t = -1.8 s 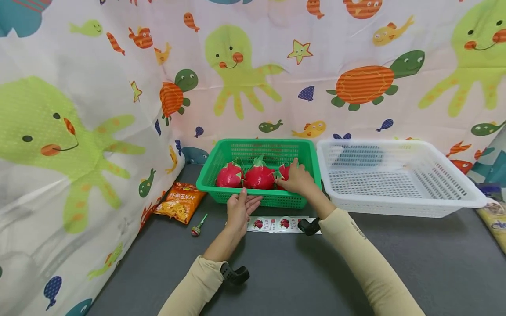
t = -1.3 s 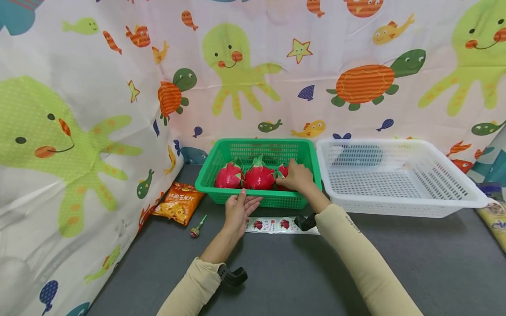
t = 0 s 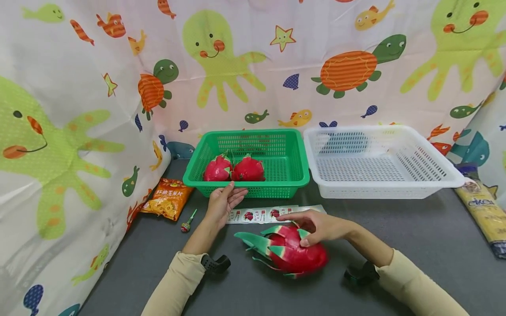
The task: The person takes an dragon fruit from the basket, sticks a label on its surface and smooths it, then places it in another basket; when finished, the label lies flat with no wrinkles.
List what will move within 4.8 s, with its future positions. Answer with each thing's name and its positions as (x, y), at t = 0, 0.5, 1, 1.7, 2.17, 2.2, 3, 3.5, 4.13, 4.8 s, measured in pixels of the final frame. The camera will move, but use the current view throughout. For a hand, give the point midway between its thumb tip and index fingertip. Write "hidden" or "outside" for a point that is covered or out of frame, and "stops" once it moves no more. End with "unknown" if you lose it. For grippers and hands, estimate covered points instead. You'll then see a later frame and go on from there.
white label backing strip: (274, 214) (274, 214) (274, 214) (286, 214) (291, 216) (293, 216) (301, 213) (302, 209) (295, 212) (294, 214)
white printed dragon fruit label: (230, 216) (230, 216) (230, 216) (241, 210) (255, 206) (257, 205) (267, 207) (268, 208) (272, 200) (284, 208)
white printed dragon fruit label: (254, 215) (254, 215) (254, 215) (267, 212) (279, 213) (281, 213) hidden hidden (277, 213) (274, 216)
white printed dragon fruit label: (279, 212) (279, 212) (279, 212) (296, 214) (300, 218) (301, 218) hidden hidden (303, 213) (301, 213)
left hand: (237, 184) (238, 184) (240, 186) (237, 201) (253, 195) (255, 194) (263, 195) (263, 197) (245, 200) (281, 195)
right hand: (290, 229) (288, 221) (295, 208) (311, 211) (283, 200) (279, 199) (269, 200) (267, 200) (277, 189) (285, 193)

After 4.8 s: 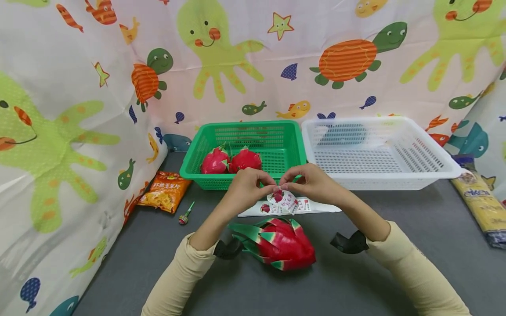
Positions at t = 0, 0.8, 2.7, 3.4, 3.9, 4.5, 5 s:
red dragon fruit with green tips: (284, 244) (284, 244) (283, 237) (281, 234) (280, 233) (277, 245) (280, 244)
white printed dragon fruit label: (281, 199) (300, 249) (290, 234) (286, 225) (284, 226) (289, 245) (294, 247)
left hand: (279, 187) (288, 247) (288, 236) (283, 229) (282, 228) (252, 202) (218, 176)
right hand: (283, 185) (308, 236) unknown

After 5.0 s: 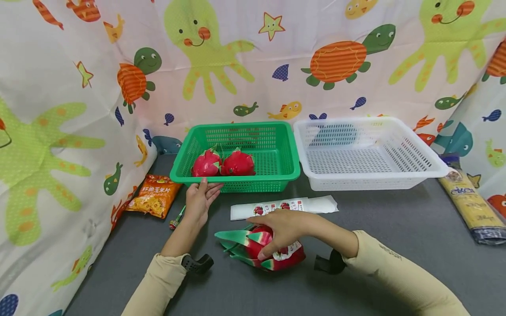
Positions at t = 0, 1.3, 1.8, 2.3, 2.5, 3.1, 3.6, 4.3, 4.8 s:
red dragon fruit with green tips: (274, 248) (398, 154) (385, 162) stops
red dragon fruit with green tips: (238, 164) (238, 164) (238, 164) (238, 164) (238, 164) (240, 163) (256, 149) (274, 254) (275, 256)
white printed dragon fruit label: (288, 251) (404, 160) (391, 164) stops
right hand: (256, 238) (395, 140) (382, 147) (269, 146) (245, 153) (242, 161) (264, 146) (278, 249) (298, 201)

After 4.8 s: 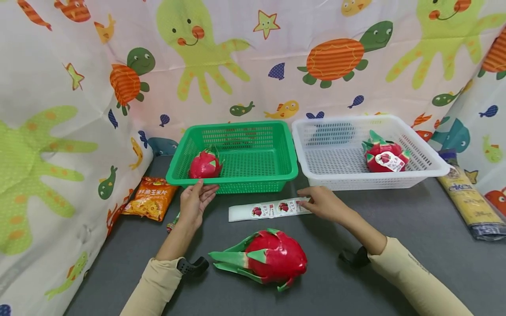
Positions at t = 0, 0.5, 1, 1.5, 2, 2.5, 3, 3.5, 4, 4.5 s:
white label backing strip: (282, 207) (282, 209) (286, 216) (288, 212) (283, 216) stops
white printed dragon fruit label: (263, 211) (263, 212) (269, 216) (272, 211) (278, 203) (277, 201) (271, 197) (292, 246) (288, 251) (288, 251)
white printed dragon fruit label: (289, 207) (291, 209) (296, 217) (296, 219) (296, 222) (290, 218) stops
left hand: (208, 180) (233, 192) (249, 203) (252, 198) (246, 200) (260, 191) (266, 193) (279, 242) (278, 249) (285, 253)
right hand: (297, 201) (304, 206) (285, 205) (269, 207) (279, 194) (274, 193) (282, 187) (298, 231) (291, 238) (292, 234)

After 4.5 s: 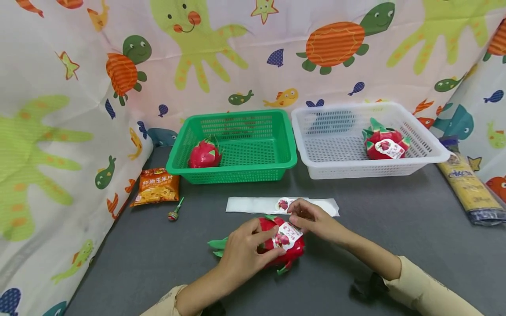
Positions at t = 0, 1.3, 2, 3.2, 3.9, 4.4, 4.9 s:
red dragon fruit with green tips: (277, 243) (276, 241) (271, 241) (347, 129) (346, 147) stops
red dragon fruit with green tips: (205, 155) (205, 155) (205, 155) (205, 155) (205, 155) (205, 155) (222, 154)
white printed dragon fruit label: (287, 237) (283, 233) (279, 231) (358, 132) (352, 152) stops
left hand: (283, 239) (277, 239) (220, 175) (213, 170) (219, 173) (198, 146) (219, 147)
right hand: (291, 221) (293, 241) (261, 234) (344, 120) (346, 136) unknown

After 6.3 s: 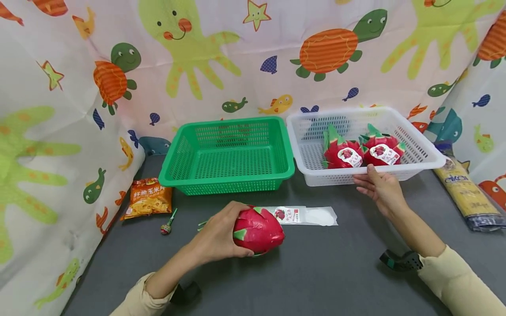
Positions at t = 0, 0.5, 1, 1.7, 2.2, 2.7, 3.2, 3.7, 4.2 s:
white label backing strip: (281, 215) (281, 215) (279, 215) (275, 200) (269, 197) (260, 197) (253, 200) (257, 207) (257, 207)
white printed dragon fruit label: (287, 215) (287, 215) (286, 215) (287, 200) (282, 197) (283, 193) (287, 190) (275, 198) (264, 190)
left hand: (255, 229) (256, 232) (251, 214) (270, 191) (266, 187) (258, 189) (249, 193) (266, 188) (255, 187)
right hand: (362, 168) (317, 191) (293, 210) (293, 198) (276, 194) (285, 184) (287, 177) (270, 185) (281, 183)

